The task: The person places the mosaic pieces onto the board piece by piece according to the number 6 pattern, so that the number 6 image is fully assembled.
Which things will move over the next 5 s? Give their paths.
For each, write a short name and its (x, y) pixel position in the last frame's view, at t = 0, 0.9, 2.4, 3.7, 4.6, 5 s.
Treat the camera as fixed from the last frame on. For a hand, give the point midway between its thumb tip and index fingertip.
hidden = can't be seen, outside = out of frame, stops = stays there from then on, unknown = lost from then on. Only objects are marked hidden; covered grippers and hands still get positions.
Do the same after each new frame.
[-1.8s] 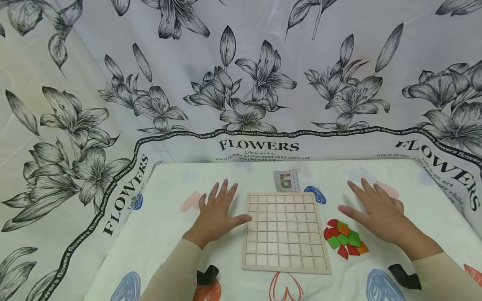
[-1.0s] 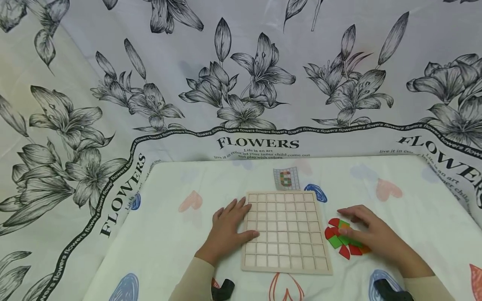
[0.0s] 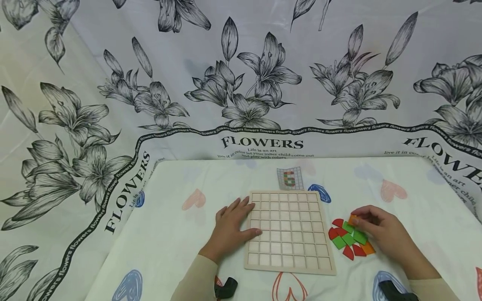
orange square mosaic tile: (352, 220) (337, 212) (285, 203) stops
right hand: (348, 218) (334, 210) (281, 201) (276, 202) (295, 192) (310, 195)

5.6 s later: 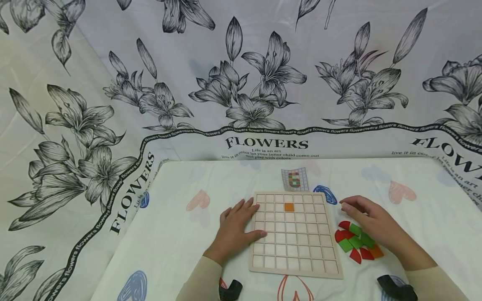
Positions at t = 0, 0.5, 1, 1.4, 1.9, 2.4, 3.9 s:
red quarter-circle mosaic tile: (344, 225) (344, 225) (345, 223) (346, 222) (345, 218) (343, 216) (292, 204)
right hand: (338, 206) (342, 216) (340, 225) (340, 224) (341, 217) (339, 213) (288, 202)

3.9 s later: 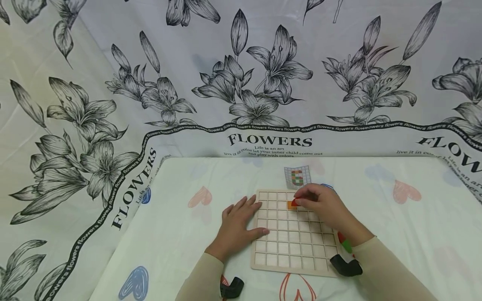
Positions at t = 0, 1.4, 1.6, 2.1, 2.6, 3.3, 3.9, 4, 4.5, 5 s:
red quarter-circle mosaic tile: (295, 202) (282, 205) stops
right hand: (291, 200) (276, 203) (275, 202) (274, 197) (282, 189) (315, 193) (343, 202) (348, 203) (357, 212) (351, 227)

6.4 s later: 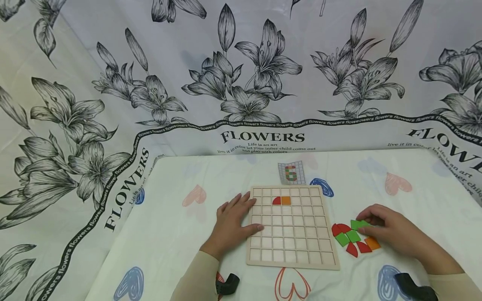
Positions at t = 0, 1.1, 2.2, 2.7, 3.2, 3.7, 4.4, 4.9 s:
green square mosaic tile: (363, 224) (362, 208) (324, 206) (297, 202) (284, 198) (278, 196) (276, 209) (276, 209)
right hand: (354, 227) (360, 205) (320, 205) (294, 201) (280, 197) (275, 195) (273, 208) (271, 207)

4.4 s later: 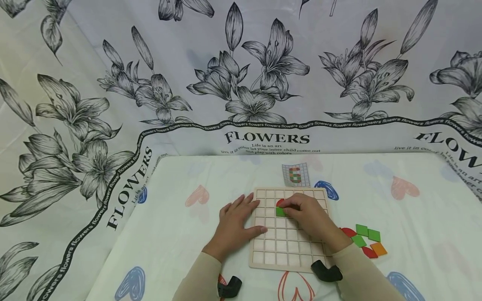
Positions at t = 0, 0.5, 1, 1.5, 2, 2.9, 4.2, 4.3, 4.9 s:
right hand: (277, 210) (276, 209) (274, 205) (280, 195) (284, 186) (305, 184) (346, 192) (348, 194) (362, 201)

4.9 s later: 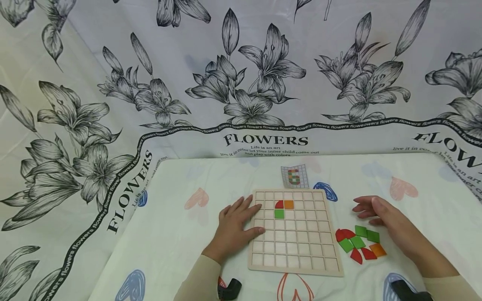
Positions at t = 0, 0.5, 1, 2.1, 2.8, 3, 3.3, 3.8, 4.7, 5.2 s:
green square mosaic tile: (361, 231) (361, 231) (361, 228) (361, 224) (359, 220) (359, 220) (355, 220) (346, 223) (315, 225) (296, 216)
right hand: (360, 202) (352, 219) (353, 228) (353, 226) (354, 219) (353, 219) (352, 220) (342, 223) (310, 223) (292, 216)

